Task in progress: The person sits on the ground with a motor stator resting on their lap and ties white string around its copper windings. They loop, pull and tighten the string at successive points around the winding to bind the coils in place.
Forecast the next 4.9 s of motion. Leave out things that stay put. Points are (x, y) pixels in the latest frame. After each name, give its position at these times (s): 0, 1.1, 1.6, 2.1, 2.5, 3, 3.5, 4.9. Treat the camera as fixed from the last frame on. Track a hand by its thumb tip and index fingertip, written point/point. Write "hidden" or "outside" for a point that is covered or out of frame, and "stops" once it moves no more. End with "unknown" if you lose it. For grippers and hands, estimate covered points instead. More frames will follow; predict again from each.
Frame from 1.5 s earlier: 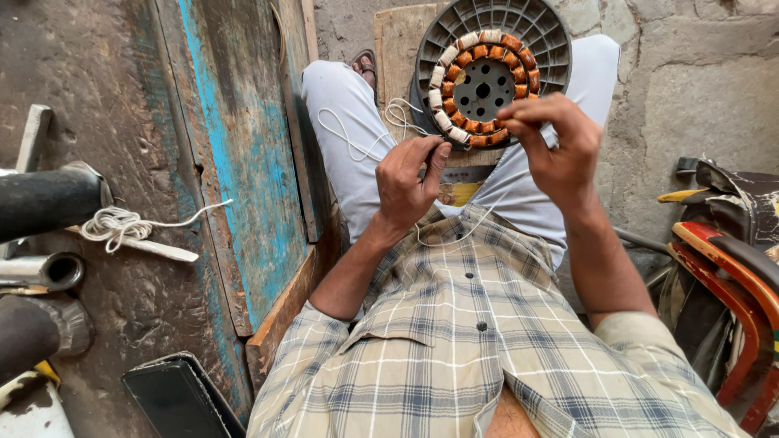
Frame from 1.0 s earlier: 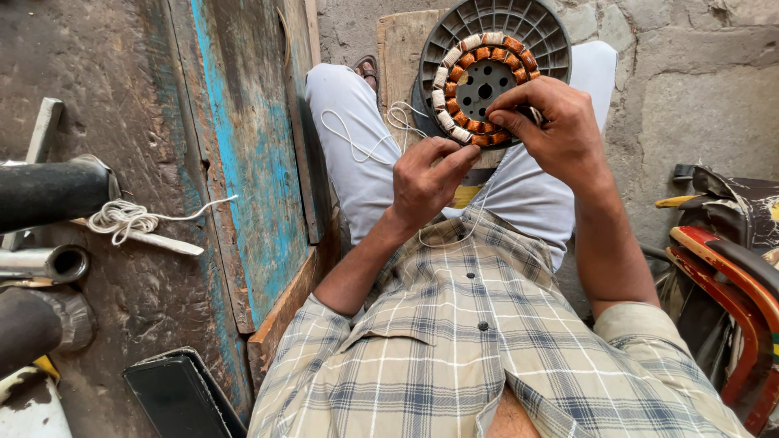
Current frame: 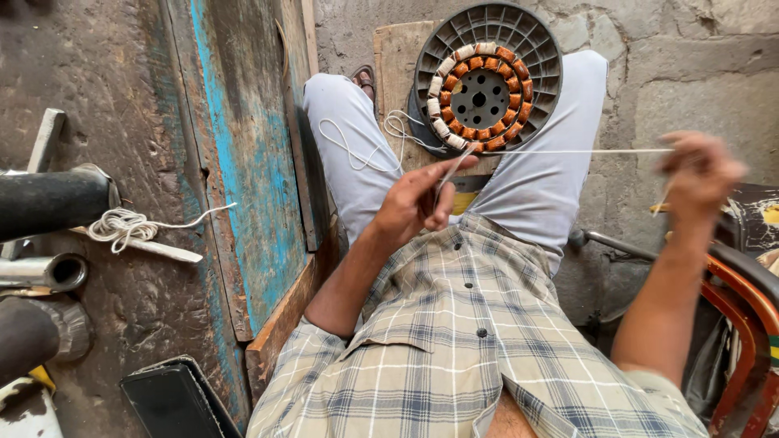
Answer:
white binding string: (536, 152) (484, 163) (540, 142) (574, 145) (530, 153) (537, 148) (529, 147) (607, 139)
left hand: (436, 171)/(470, 167) (443, 170)/(452, 174) (446, 168)/(453, 170) (440, 172)/(444, 174) (432, 165)/(437, 165) (440, 163)/(441, 160) (450, 142)/(454, 123) (472, 160)/(453, 128)
right hand: (678, 141)/(660, 147) (530, 174)/(521, 162) (565, 129)/(580, 96) unknown

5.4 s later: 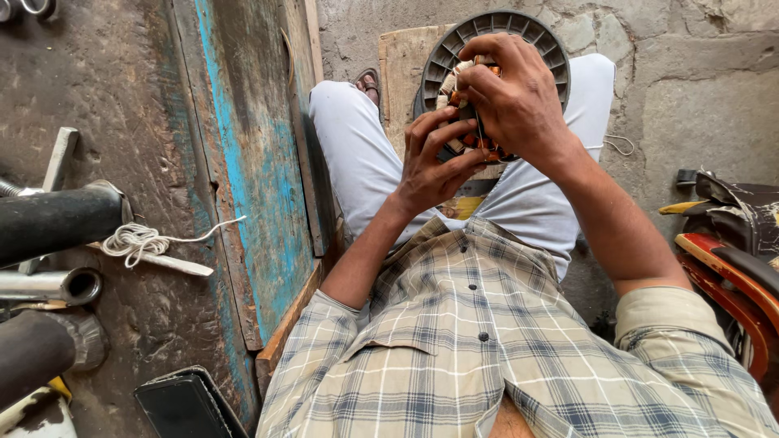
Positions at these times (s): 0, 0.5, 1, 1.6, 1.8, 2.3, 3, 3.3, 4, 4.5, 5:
white binding string: (612, 142) (613, 145) (607, 142) (605, 150) (605, 144) (567, 172) (566, 163) (553, 152) (551, 159) (560, 153) (563, 159)
motor stator with copper windings: (487, 107) (483, 110) (472, 107) (466, 111) (465, 110) (470, 107) (483, 105) (482, 105) (473, 106) stops
left hand: (486, 169)/(482, 151) (485, 167)/(479, 150) (478, 164)/(470, 150) (470, 164)/(461, 153) (470, 164)/(462, 153) (469, 157)/(464, 148) (483, 162)/(474, 148) (478, 156)/(470, 145) (468, 154)/(466, 144) (456, 159)/(455, 151) (462, 157)/(460, 146)
right hand: (458, 91)/(466, 82) (459, 87)/(463, 76) (516, 94)/(545, 49) (709, 134)/(704, 130) (529, 158)/(564, 115) (493, 203)/(477, 205) (507, 195)/(489, 213) (450, 210)/(467, 213) (429, 201)/(448, 199) (422, 213)/(443, 207) (446, 195)/(455, 205)

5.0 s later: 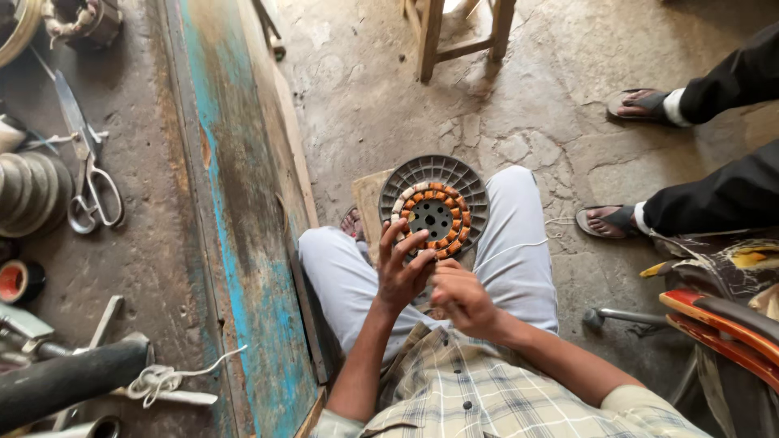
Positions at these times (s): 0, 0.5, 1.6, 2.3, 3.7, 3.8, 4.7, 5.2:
white binding string: (517, 247) (517, 258) (514, 254) (510, 250) (480, 246) (471, 256) (443, 274) (443, 302)
left hand: (437, 260)/(431, 252) (431, 263)/(427, 253) (430, 262)/(428, 253) (432, 264)/(429, 254) (338, 265)/(325, 256) (405, 287)/(391, 266) (383, 284)/(388, 288) (438, 316)/(432, 296)
right hand: (427, 297)/(439, 304) (421, 322)/(446, 317) (411, 314)/(433, 313) (462, 321)/(459, 311) (510, 260)/(516, 254) (470, 288)/(474, 280) (481, 280)/(487, 271) (460, 301)/(464, 290)

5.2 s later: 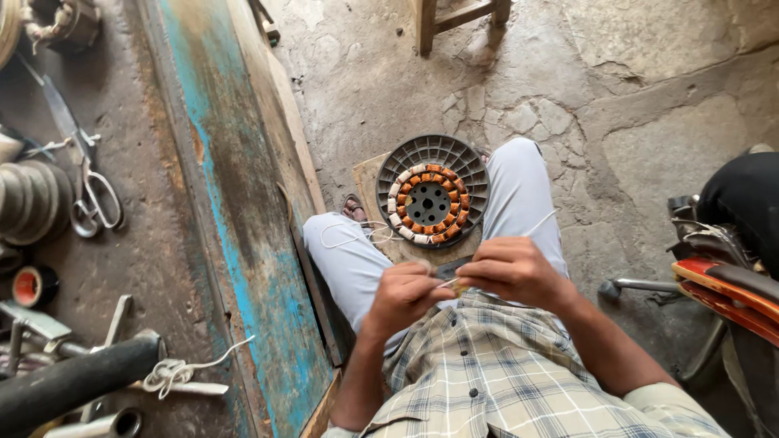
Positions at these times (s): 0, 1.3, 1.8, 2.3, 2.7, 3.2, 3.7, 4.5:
white binding string: (450, 282) (473, 239) (523, 212) (443, 260) (460, 258) (447, 257) (444, 258) (445, 251)
left hand: (446, 296)/(440, 277) (337, 312)/(358, 313) (422, 284)/(420, 259) (439, 264)/(437, 250) (436, 264)/(436, 256) (439, 262)/(439, 253) (432, 271)/(432, 261) (435, 258)/(431, 247)
right hand: (467, 280)/(471, 269) (578, 192)/(582, 182) (648, 155)/(646, 149) (460, 270)/(458, 259) (478, 268)/(478, 258) (467, 269)/(464, 242) (459, 263)/(459, 253) (466, 260)/(461, 246)

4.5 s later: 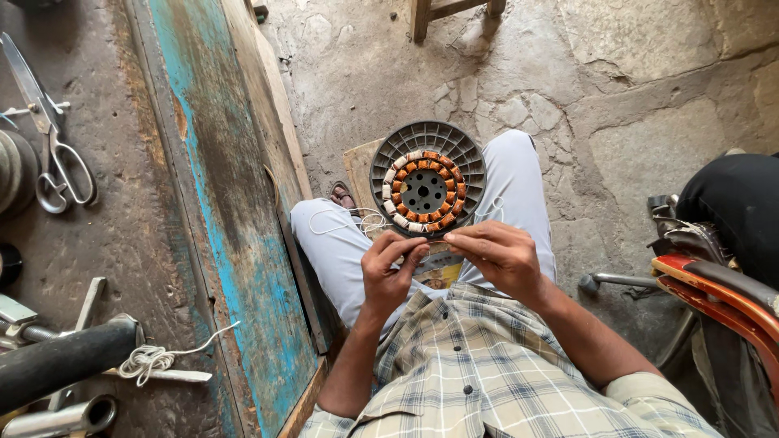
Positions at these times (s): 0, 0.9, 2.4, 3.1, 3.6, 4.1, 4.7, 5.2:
white binding string: (436, 241) (470, 218) (436, 255) (436, 228) (491, 215) (533, 199) (552, 201) (528, 203)
left hand: (426, 247)/(422, 237) (421, 244)/(418, 236) (476, 306)/(479, 294) (429, 257)/(441, 256) (434, 258)/(442, 258) (433, 253)/(440, 256) (431, 253)/(438, 254) (424, 253)/(431, 247)
right hand: (457, 250)/(453, 236) (484, 217)/(504, 220) (452, 317)/(431, 289) (495, 241)/(498, 218) (588, 178)/(595, 158) (649, 140)/(663, 126) (648, 129)/(655, 118) (613, 157)/(613, 157)

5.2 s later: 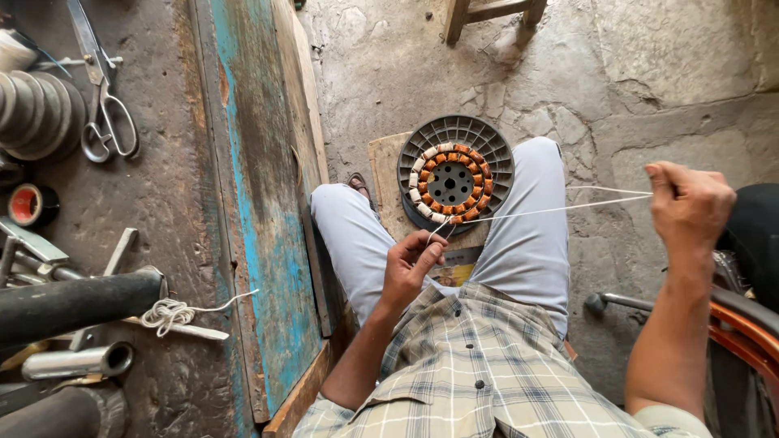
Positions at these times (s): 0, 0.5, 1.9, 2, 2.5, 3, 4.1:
white binding string: (548, 211) (508, 213) (485, 220) (488, 219) (520, 203) (459, 199) (462, 197)
left hand: (438, 248)/(445, 243) (422, 232)/(439, 227) (457, 234)/(456, 223) (460, 234)/(457, 222) (464, 231)/(450, 217) (461, 233)/(470, 231) (471, 231)/(460, 216)
right hand: (638, 174)/(638, 174) (454, 252)/(444, 242) (482, 252)/(478, 251) (477, 256)/(476, 254) (445, 209)/(447, 208) (443, 171)/(453, 166) (457, 164)/(463, 155)

